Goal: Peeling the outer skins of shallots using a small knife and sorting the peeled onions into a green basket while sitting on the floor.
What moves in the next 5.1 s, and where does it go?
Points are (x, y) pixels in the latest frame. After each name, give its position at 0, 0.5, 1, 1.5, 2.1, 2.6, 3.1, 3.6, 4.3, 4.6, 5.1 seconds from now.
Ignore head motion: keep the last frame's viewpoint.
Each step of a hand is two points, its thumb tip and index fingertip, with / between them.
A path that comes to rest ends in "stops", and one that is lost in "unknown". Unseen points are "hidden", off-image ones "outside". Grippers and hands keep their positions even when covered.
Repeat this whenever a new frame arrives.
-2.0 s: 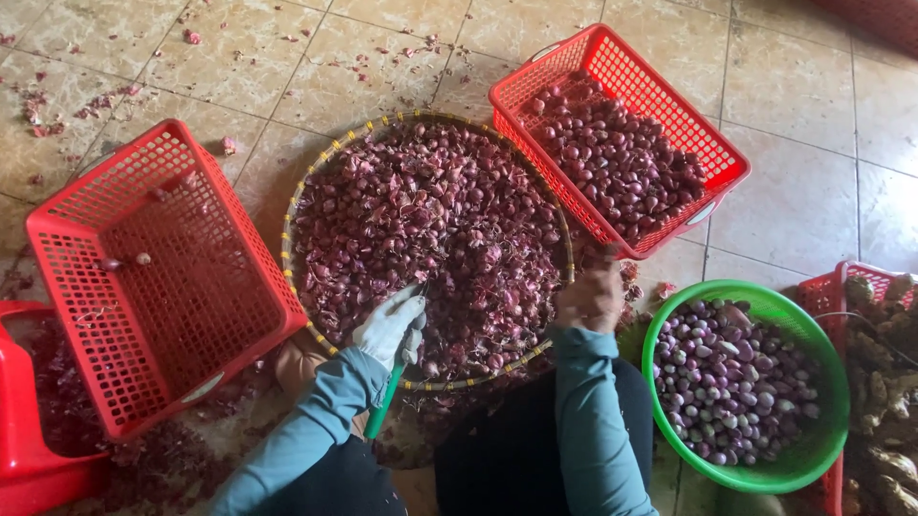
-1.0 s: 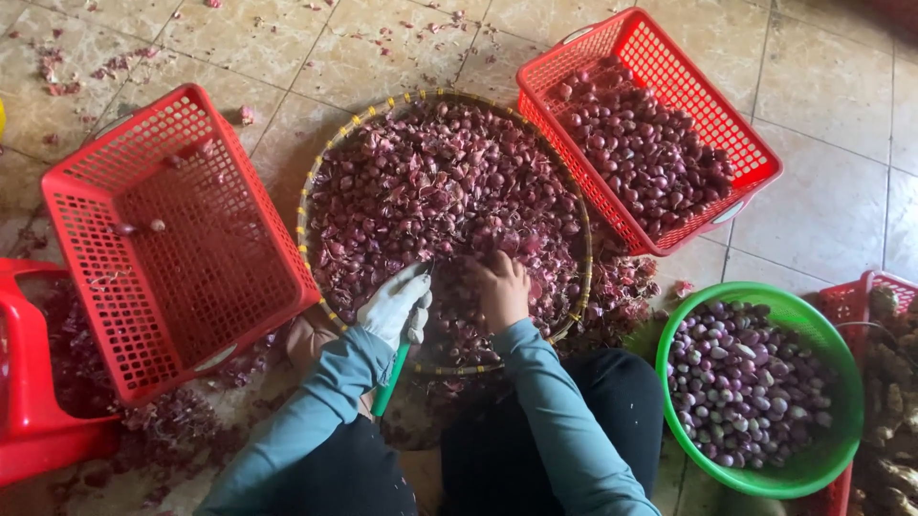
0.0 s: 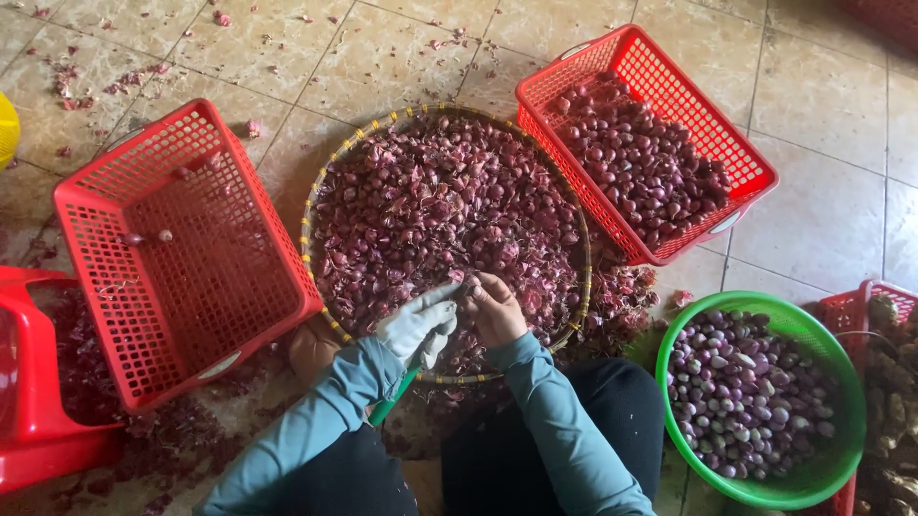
small knife with green handle: (415, 363) (422, 357) (422, 355) (416, 351) (417, 354) (418, 350) (414, 353) (422, 343) (416, 354) (424, 344) (423, 339)
left hand: (452, 306)/(456, 287) (463, 305)/(462, 285) (457, 295)/(455, 290) (452, 299)/(452, 272) (451, 301)/(450, 266) (456, 304)/(457, 276) (449, 310)/(451, 268) (457, 320)/(468, 284) (443, 298)/(454, 283) (462, 314)/(468, 284) (460, 309)/(466, 280)

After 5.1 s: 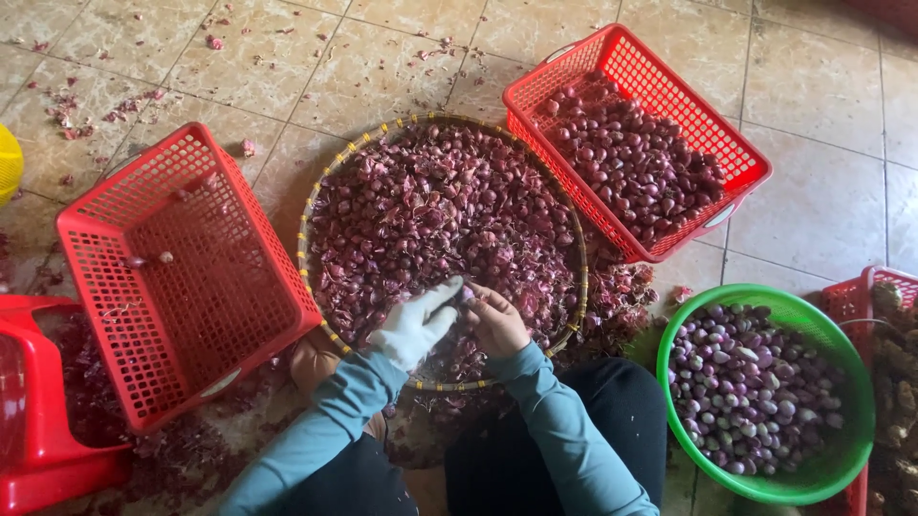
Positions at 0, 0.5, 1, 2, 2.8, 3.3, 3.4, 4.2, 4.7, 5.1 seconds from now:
small knife with green handle: (420, 345) (423, 349) (423, 349) (414, 355) (425, 351) (412, 359) (419, 357) (416, 359) (410, 361) (405, 360)
left hand: (456, 314)/(461, 284) (459, 317)/(465, 287) (457, 320)/(461, 291) (432, 296)/(430, 269) (459, 322)/(466, 288) (441, 304)/(440, 277) (451, 314)/(455, 278) (444, 314)/(448, 279) (434, 302)/(437, 279) (430, 297)/(429, 278)
right hand: (470, 301)/(471, 284) (470, 300)/(472, 285) (470, 301)/(471, 283) (470, 300)/(468, 273) (476, 299)/(477, 288) (475, 298)/(472, 278) (472, 300)/(472, 280) (475, 300)/(470, 286) (478, 297)/(473, 284) (532, 302)/(520, 301)

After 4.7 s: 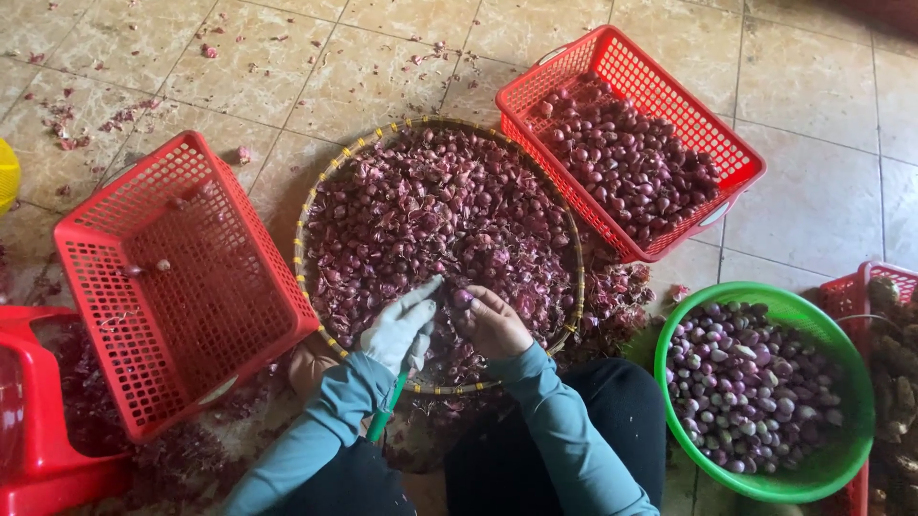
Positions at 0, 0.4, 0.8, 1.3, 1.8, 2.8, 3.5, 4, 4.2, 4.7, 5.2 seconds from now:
left hand: (430, 305)/(433, 282) (427, 300)/(425, 281) (430, 303)/(427, 280) (430, 303)/(427, 280) (442, 316)/(442, 288) (450, 317)/(454, 306) (443, 317)/(445, 287) (445, 316)/(452, 304) (447, 317)/(451, 303) (447, 319)/(451, 301) (456, 327)/(458, 291)
right hand: (474, 299)/(469, 286) (529, 303)/(517, 302) (472, 363)/(458, 357) (467, 352)/(457, 347) (460, 317)/(461, 295) (465, 308)/(466, 300) (463, 307)/(466, 291) (464, 304)/(464, 296) (465, 305)/(466, 290) (459, 310)/(458, 298) (467, 303)/(468, 291)

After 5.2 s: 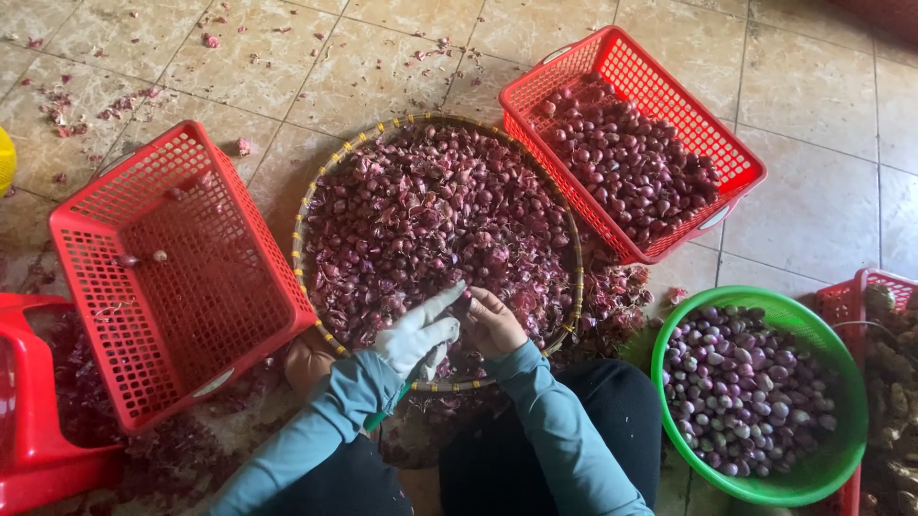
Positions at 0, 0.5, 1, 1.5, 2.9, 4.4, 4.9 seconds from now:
left hand: (456, 324)/(459, 288) (454, 318)/(461, 295) (441, 309)/(447, 284) (454, 325)/(460, 297) (449, 311)/(454, 287) (425, 293)/(420, 271) (431, 300)/(426, 277)
right hand: (467, 301)/(468, 289) (463, 303)/(470, 298) (463, 303)/(468, 284) (469, 302)/(472, 288) (468, 302)/(470, 282) (482, 307)/(478, 296) (463, 320)/(458, 307)

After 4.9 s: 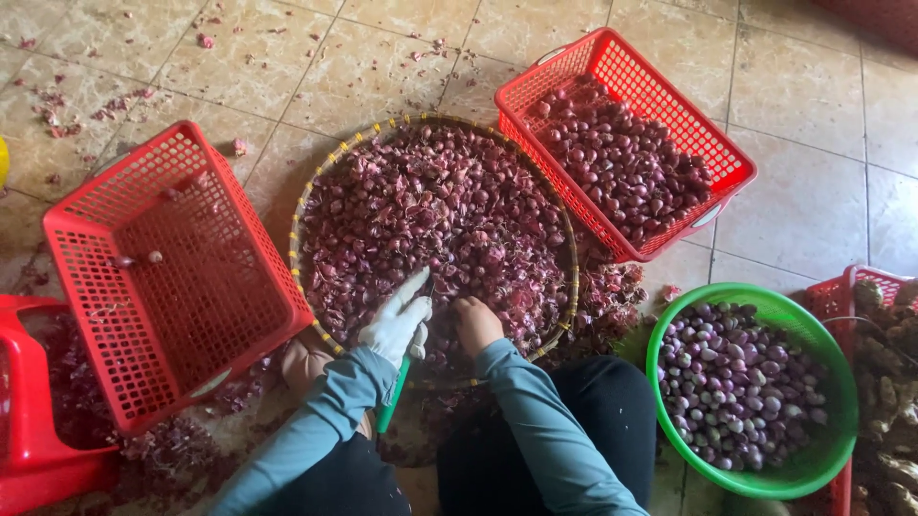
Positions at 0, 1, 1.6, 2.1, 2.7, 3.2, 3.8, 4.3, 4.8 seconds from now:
left hand: (427, 298)/(422, 275) (443, 315)/(445, 282) (446, 314)/(454, 292) (443, 308)/(447, 285) (429, 299)/(426, 281) (424, 294)/(418, 270) stops
right hand: (459, 319)/(453, 305) (477, 285)/(473, 289) (466, 297)/(469, 287) (471, 296)/(470, 281) (555, 283)/(549, 269) (483, 318)/(484, 276) (482, 277)/(478, 262) (441, 337)/(440, 322) (467, 304)/(469, 290)

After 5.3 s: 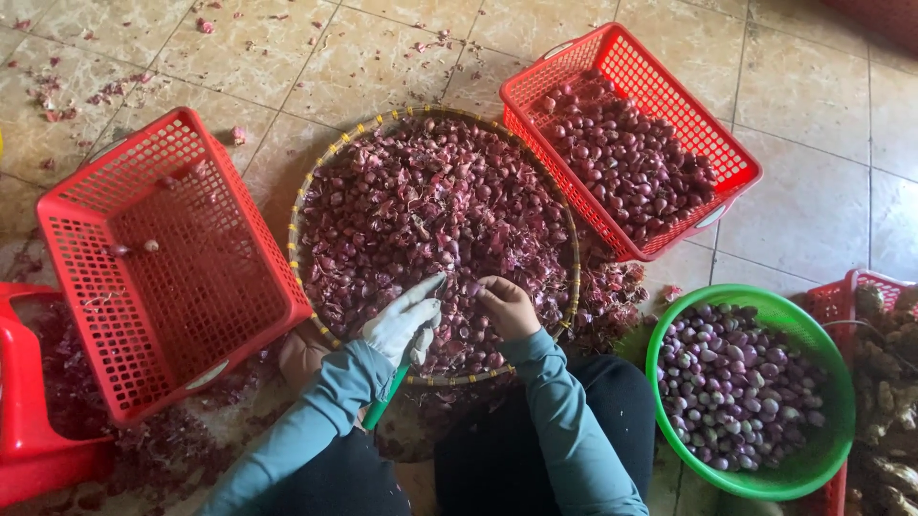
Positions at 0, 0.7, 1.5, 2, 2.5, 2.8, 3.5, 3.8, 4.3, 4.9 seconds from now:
small knife with green handle: (406, 358) (405, 357) (401, 351) (401, 351) (394, 339) (399, 352) (413, 356) (421, 350) (420, 358) (414, 356)
pink shallot scrap: (478, 290) (667, 255) (712, 247) stops
small purple shallot: hidden hidden hidden hidden hidden (456, 281) (465, 297) (468, 292) (463, 298) (462, 296)
left hand: (434, 302)/(439, 277) (430, 298)/(432, 273) (423, 294)/(423, 272) (420, 291)/(419, 270) (400, 279)/(399, 259) (433, 302)/(432, 267) (439, 299)/(440, 280) (455, 315)/(461, 284) (452, 313)/(461, 296) (449, 311)/(455, 279)
right hand: (476, 294)/(476, 283) (510, 263)/(500, 248) (488, 290)/(501, 263) (427, 298)/(421, 254) (446, 249)/(442, 239) (443, 285)/(447, 277) (458, 302)/(461, 288) (469, 296)/(471, 292) (468, 298)/(463, 297) (468, 298)/(465, 286)

